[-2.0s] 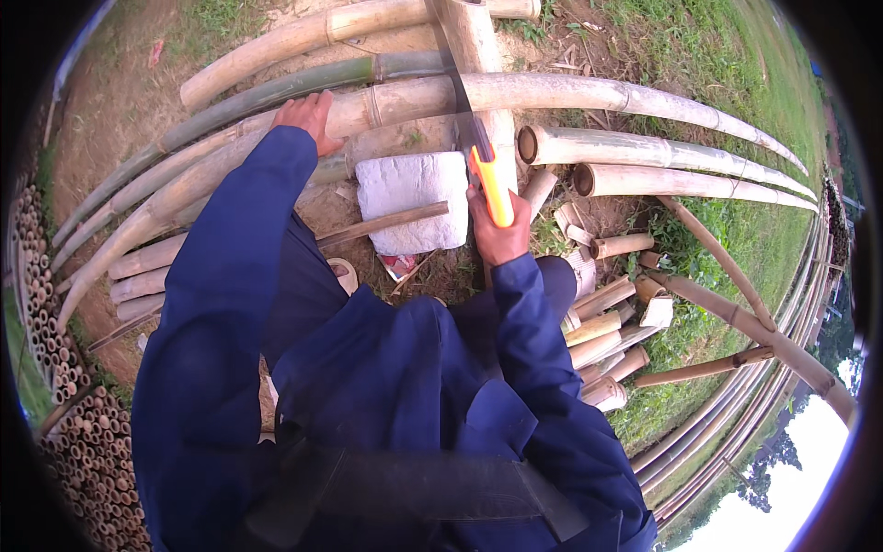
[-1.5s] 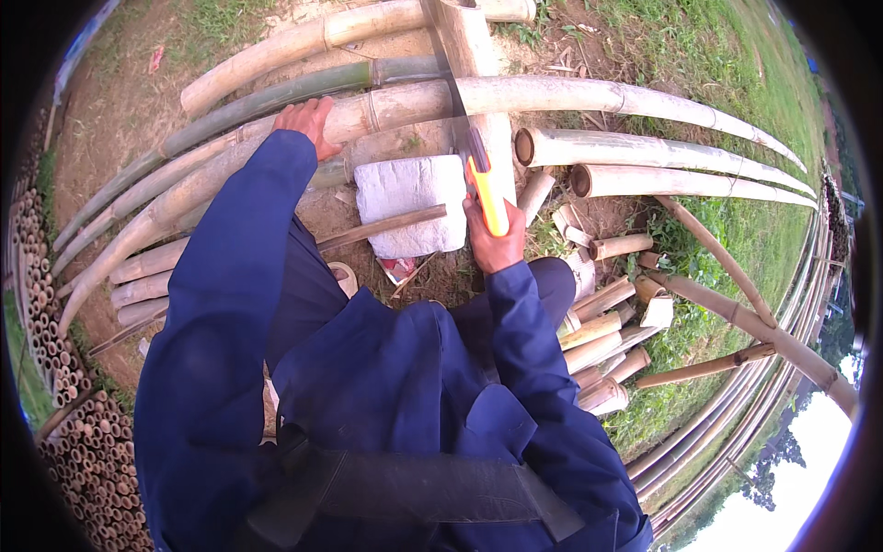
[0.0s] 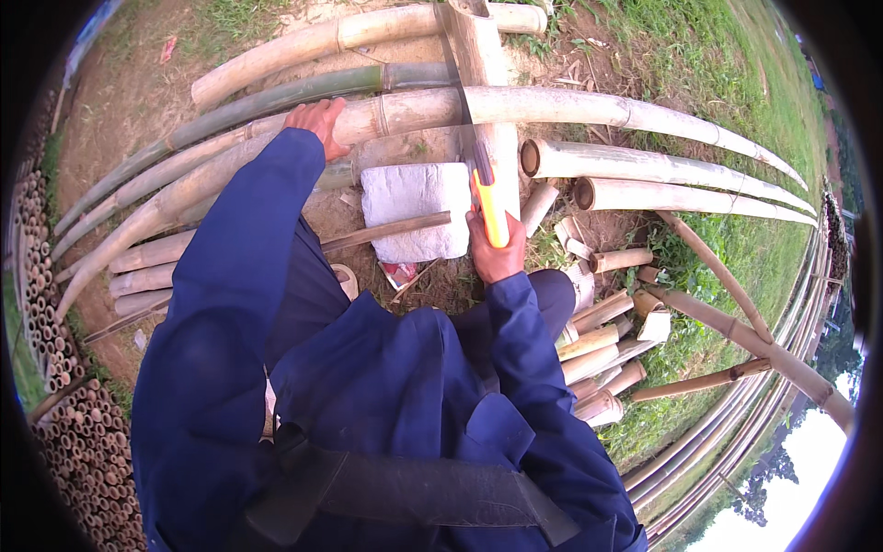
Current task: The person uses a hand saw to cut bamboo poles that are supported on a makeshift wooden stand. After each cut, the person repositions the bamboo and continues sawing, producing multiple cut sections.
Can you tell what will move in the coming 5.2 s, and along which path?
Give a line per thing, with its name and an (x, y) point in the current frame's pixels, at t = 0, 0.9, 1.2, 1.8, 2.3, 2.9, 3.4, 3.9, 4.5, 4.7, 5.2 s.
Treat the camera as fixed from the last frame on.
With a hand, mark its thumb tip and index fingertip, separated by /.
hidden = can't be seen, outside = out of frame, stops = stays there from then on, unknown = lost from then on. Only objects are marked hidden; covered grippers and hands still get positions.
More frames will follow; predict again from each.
hand saw with orange handle: (475, 141) (478, 141) (501, 236) (484, 234) (486, 237) (470, 145) (471, 134) (468, 130) (479, 225) (477, 204) (475, 179)
long pale bamboo pole: (439, 108) (428, 108) (420, 109) (428, 107) (434, 107) (445, 106) stops
right hand: (469, 218)/(475, 224) (493, 225)/(489, 221) (509, 329)/(511, 312) (488, 314)/(493, 300) (487, 316)/(494, 298) (468, 216)/(474, 225) (465, 205)/(469, 206) (461, 198)/(467, 207) (473, 291)/(477, 281) (473, 276)/(477, 267) (470, 248)/(473, 249)

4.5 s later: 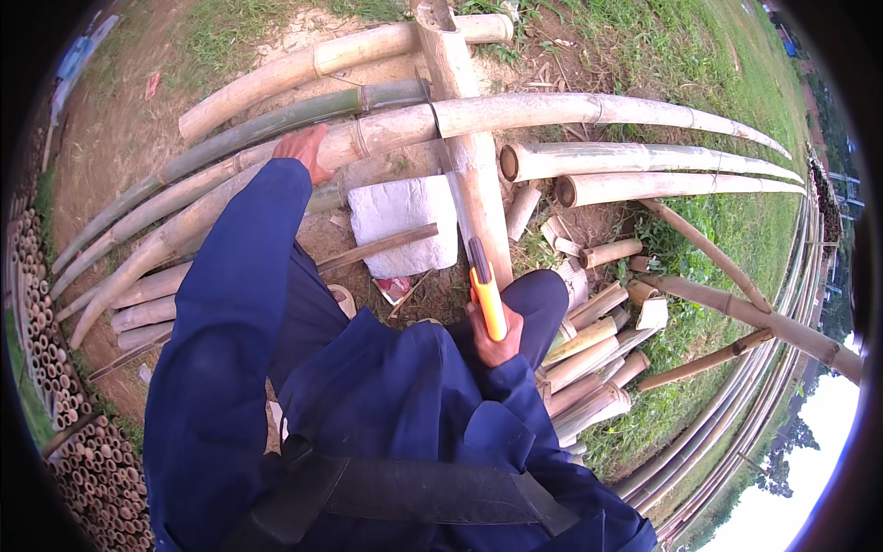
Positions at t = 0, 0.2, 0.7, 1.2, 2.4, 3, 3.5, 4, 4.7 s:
hand saw with orange handle: (470, 235) (468, 214) (464, 191) (463, 172) (468, 243) (469, 225) (588, 242) (628, 294) (665, 351)
long pale bamboo pole: (425, 121) (426, 121) (429, 121) (435, 122) (426, 126) (440, 120) (615, 110) (640, 115) (673, 139)
cut tan bamboo section: hidden hidden hidden hidden hidden hidden (221, 208) (280, 192) (280, 192)
left hand: (327, 169)/(321, 128) (330, 171)/(325, 128) (332, 168)/(329, 126) (335, 167)/(330, 123) (328, 167)/(322, 128) (334, 172)/(328, 128) (348, 182)/(351, 134) (475, 121)/(471, 84) (476, 147)/(468, 109)
right hand: (469, 299)/(472, 289) (468, 284)/(472, 276) (463, 258)/(467, 259) (462, 243)/(466, 237) (470, 306)/(471, 296) (473, 297)/(477, 290) (557, 354)/(557, 345) (571, 373)/(571, 370) (589, 404)/(588, 403)

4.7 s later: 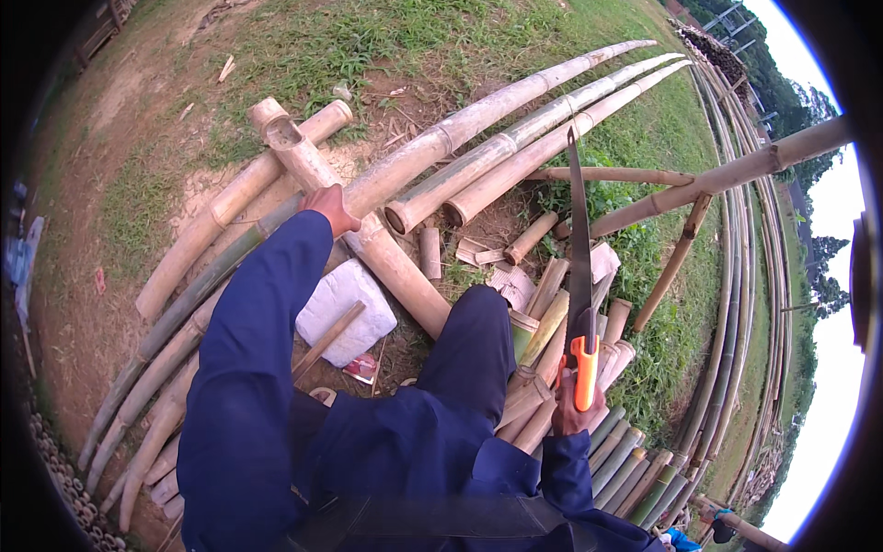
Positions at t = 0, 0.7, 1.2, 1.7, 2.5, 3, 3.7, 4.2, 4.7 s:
hand saw with orange handle: (581, 283) (538, 267) (528, 248) (510, 254) (496, 250) stops
long pale bamboo pole: (483, 115) (337, 203) (337, 190) (382, 188) (365, 172) (213, 301) (169, 338) (218, 277) (198, 335)
left hand: (353, 226)/(334, 201) (168, 418)/(159, 383) (181, 338)/(174, 319) (305, 294)/(310, 268) (330, 233)/(312, 204) (245, 305)/(230, 271) (165, 394)/(142, 349) (281, 250)/(258, 217) (269, 282)/(254, 253)
right hand: (567, 371)/(568, 370) (546, 338)/(550, 333) (539, 319)/(543, 315) (519, 336)/(517, 324) (533, 371)/(534, 346) (550, 345)/(551, 318) (496, 301)/(514, 271) (479, 330)/(494, 301) (480, 333)/(491, 298)

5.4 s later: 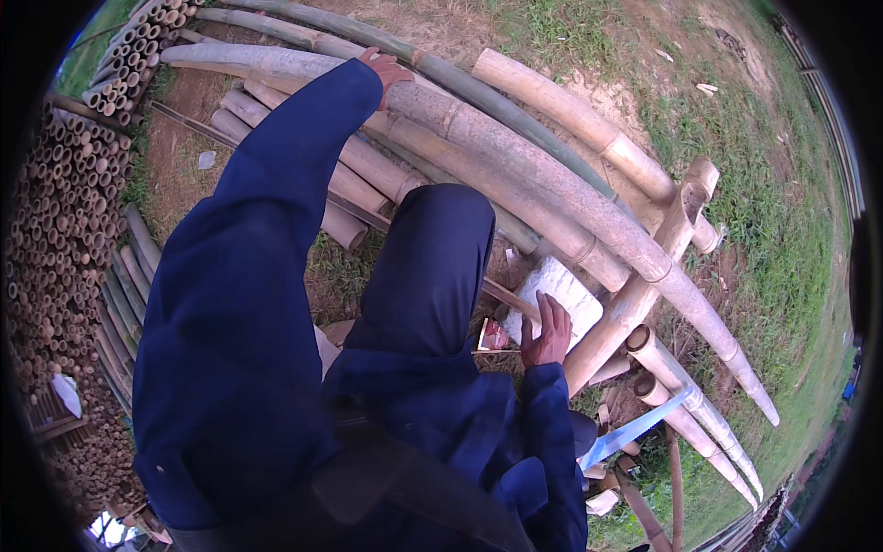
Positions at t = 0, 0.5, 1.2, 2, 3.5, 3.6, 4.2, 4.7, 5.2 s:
hand saw with orange handle: (621, 435) (621, 435) (621, 435) hidden (605, 438) (601, 439) (602, 446) (658, 398) (681, 317)
long pale bamboo pole: (517, 159) (463, 148) (463, 148) (463, 148) (682, 278) (683, 280) (686, 288) (675, 273) (671, 266)
thin bamboo measuring strip: (366, 215) (331, 181) (391, 114) (437, 108) (556, 166) (558, 162) (562, 169) (555, 161) (557, 162)
left hand: (377, 108)/(412, 77) (345, 169)/(311, 173) (394, 94)/(386, 100) (433, 89)/(429, 90) (569, 209)/(602, 179) (566, 205)/(600, 177) stops
right hand: (527, 323)/(542, 296) (532, 294)/(538, 281) (593, 263)/(602, 237) (651, 272)/(660, 245) (547, 470)/(560, 468) (533, 465)/(549, 463) (541, 466)/(557, 466) (615, 447)/(619, 443) (652, 364)/(655, 361)

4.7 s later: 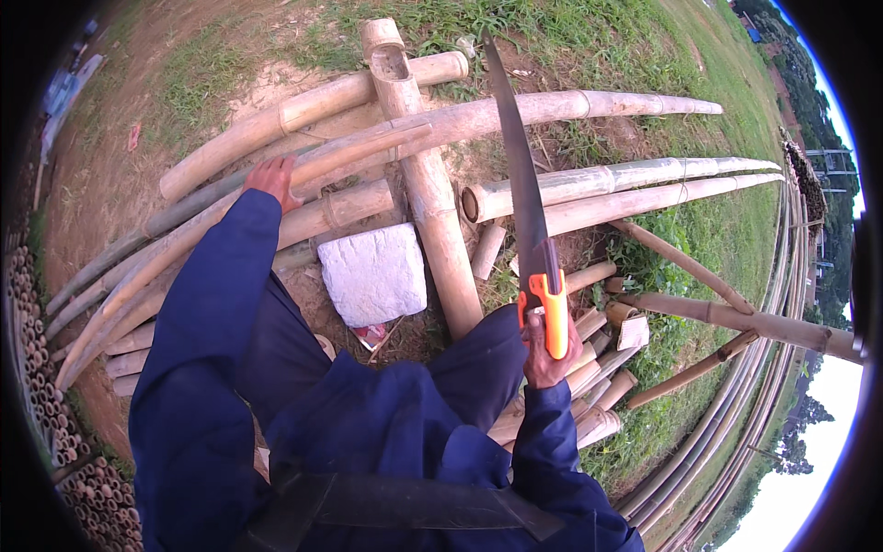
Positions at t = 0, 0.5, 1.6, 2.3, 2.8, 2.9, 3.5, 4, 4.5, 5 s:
hand saw with orange handle: (531, 228) (457, 147) (444, 139) (455, 210) (427, 117) (421, 116) (432, 122) (431, 122) (388, 139) (377, 143)
long pale bamboo pole: (373, 146) (367, 146) (367, 144) (363, 147) (326, 159) (308, 166) (308, 166) (327, 159) (323, 168) (325, 168)
thin bamboo measuring strip: (241, 197) (246, 194) (248, 179) (249, 180) (228, 188) (219, 194) (230, 249) (173, 273) stops
left hand: (296, 199)/(292, 153) (294, 201)/(290, 154) (294, 193)/(292, 148) (293, 194)/(289, 149) (312, 184)/(303, 146) (315, 180)/(304, 147) (311, 236)/(299, 214) (356, 175)/(341, 129) (323, 194)/(311, 156) (316, 196)/(296, 165)
right hand: (530, 316)/(536, 305) (474, 218)/(479, 210) (458, 226)/(460, 228) (469, 303)/(471, 283) (460, 184)/(461, 193) (457, 180)/(460, 191) (455, 179)/(457, 190) (450, 182)/(452, 191) (419, 206)/(421, 210) (407, 223)/(411, 221)

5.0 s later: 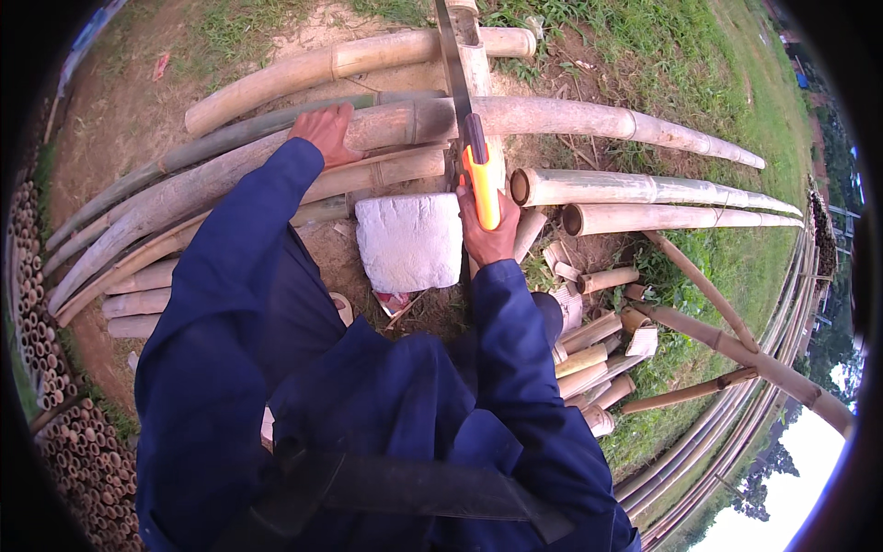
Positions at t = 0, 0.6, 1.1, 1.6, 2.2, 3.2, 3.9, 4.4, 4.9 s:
hand saw with orange handle: (465, 113) (477, 215) (480, 244) (480, 233) (475, 135) (476, 185) (469, 168) (485, 259) (481, 255)
long pale bamboo pole: (386, 126) (399, 119) (402, 123) (400, 120) (405, 118) (399, 120) (384, 127) (398, 121) (398, 124)
right hand: (462, 199)/(465, 197) (479, 297)/(481, 285) (481, 325)/(483, 308) (481, 312)/(483, 292) (472, 221)/(472, 224) (478, 278)/(480, 269) (467, 255)/(471, 253) (490, 333)/(491, 315) (481, 339)/(483, 334)

